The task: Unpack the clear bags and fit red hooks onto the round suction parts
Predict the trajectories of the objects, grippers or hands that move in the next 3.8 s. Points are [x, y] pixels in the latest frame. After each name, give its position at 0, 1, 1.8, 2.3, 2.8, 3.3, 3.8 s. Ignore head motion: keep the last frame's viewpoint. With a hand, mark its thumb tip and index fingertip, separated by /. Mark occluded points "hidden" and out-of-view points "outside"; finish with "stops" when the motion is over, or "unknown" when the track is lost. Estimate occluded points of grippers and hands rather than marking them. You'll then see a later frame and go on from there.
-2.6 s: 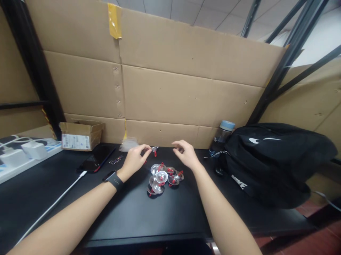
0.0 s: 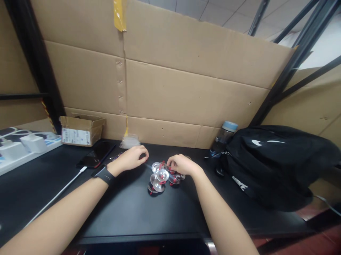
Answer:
clear round suction cup: [172, 169] [168, 165] [172, 155] [188, 159] stops
suction cup with red hook: [181, 176] [181, 176] [181, 176] [181, 176] [181, 176] [175, 158] [158, 156]
left hand: [148, 157]/[148, 159] [146, 158]/[145, 157] [144, 161]/[143, 161] [146, 161]/[145, 160] [148, 161]/[147, 161] [150, 161]/[151, 162] [157, 157]/[155, 160]
right hand: [176, 168]/[169, 169] [168, 169]/[166, 161] [175, 158]/[174, 158] [191, 154]/[189, 156] [184, 160]/[185, 159] [176, 158]/[175, 158] [158, 160]/[159, 151]

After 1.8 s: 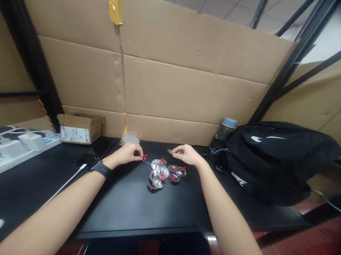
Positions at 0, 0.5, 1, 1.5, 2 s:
clear round suction cup: [172, 152] [187, 156] stops
suction cup with red hook: [181, 172] [181, 172] [181, 172] [174, 155] [157, 153]
left hand: [144, 159]/[143, 158] [146, 158]/[144, 157] [147, 159]/[147, 158] [150, 158]/[151, 159] [156, 154]/[154, 157]
right hand: [174, 155]/[173, 155] [191, 152]/[189, 153] [184, 157]/[184, 156] [175, 155]/[174, 155] [158, 157]/[158, 148]

